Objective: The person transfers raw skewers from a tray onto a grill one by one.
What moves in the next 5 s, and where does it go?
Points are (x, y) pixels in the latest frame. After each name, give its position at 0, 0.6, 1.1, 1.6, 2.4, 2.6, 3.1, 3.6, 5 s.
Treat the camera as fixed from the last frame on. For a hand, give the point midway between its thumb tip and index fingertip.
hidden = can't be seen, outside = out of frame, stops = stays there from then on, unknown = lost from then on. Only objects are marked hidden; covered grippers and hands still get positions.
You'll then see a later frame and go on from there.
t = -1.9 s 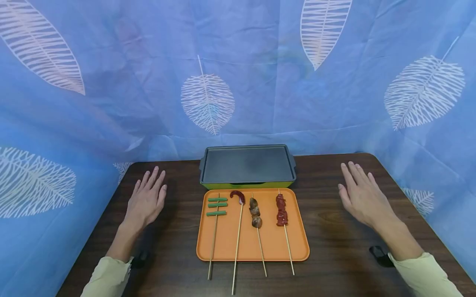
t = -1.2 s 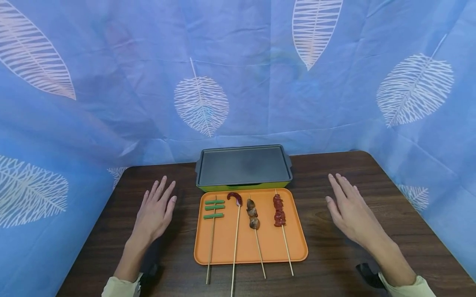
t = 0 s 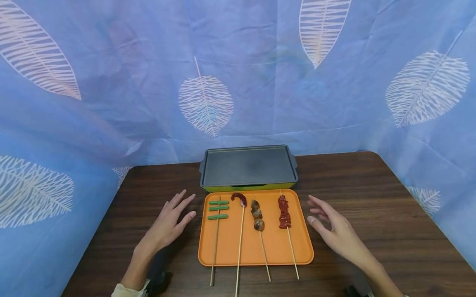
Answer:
red meat skewer: (286, 221) (286, 221) (286, 221) (286, 221) (286, 222) (286, 222) (285, 219) (283, 218) (283, 187)
left hand: (202, 205) (210, 214) (212, 217) unknown
right hand: (316, 207) (307, 225) (302, 238) (297, 242) (298, 242) (299, 243) (297, 240) (296, 238) (296, 206)

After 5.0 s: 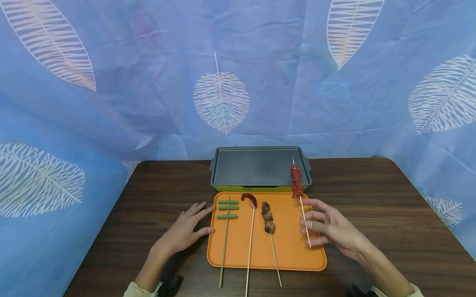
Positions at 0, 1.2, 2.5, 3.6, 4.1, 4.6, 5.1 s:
red meat skewer: (298, 190) (299, 171) stops
right hand: (310, 211) (311, 190) (313, 188) (328, 216) (315, 228) (303, 237) (296, 243)

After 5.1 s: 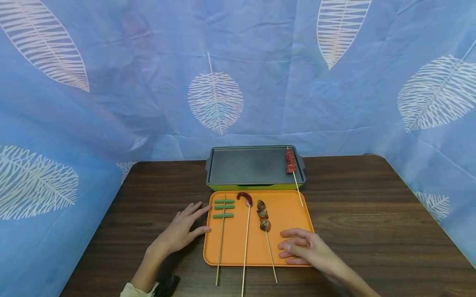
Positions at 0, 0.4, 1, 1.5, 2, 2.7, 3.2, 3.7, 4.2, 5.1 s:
brown meat skewer: (266, 225) (266, 225) (266, 225) (266, 225) (266, 225) (266, 221) (263, 213) (268, 195) (271, 178) (270, 172)
right hand: (291, 240) (287, 239) (280, 240) (277, 242) (277, 246) (278, 243) (279, 238) (281, 222) (282, 203) (279, 193)

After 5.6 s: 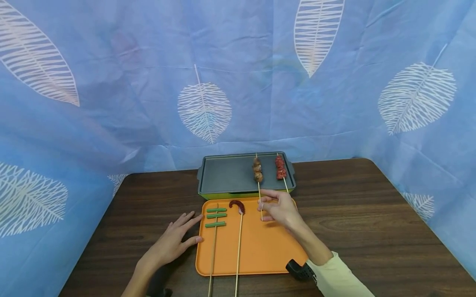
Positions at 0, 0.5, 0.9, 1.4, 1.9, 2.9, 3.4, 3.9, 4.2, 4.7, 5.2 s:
right hand: (268, 197) (271, 195) (271, 195) (273, 195) (279, 204) (272, 236) (264, 243) (258, 243) (254, 242) (249, 238) (251, 241)

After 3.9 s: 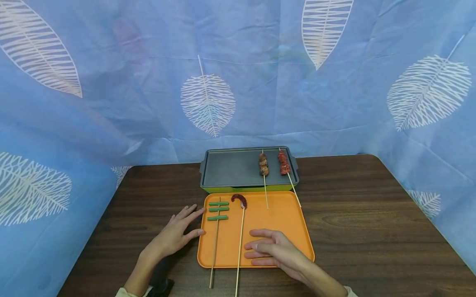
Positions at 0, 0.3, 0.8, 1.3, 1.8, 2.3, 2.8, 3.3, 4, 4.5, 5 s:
octopus tentacle skewer: (240, 238) (240, 238) (240, 237) (244, 237) (244, 238) (243, 237) (246, 218) (248, 193) (242, 183) stops
right hand: (260, 238) (256, 237) (251, 232) (253, 236) (251, 239) (250, 241) (255, 221) (256, 199) (251, 185) stops

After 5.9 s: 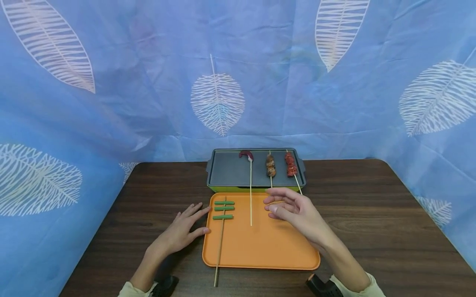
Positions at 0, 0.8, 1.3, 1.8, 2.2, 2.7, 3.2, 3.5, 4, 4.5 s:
right hand: (276, 199) (265, 228) (247, 253) (243, 242) (239, 242) (234, 239) (234, 239) (233, 240) (231, 240) (228, 242)

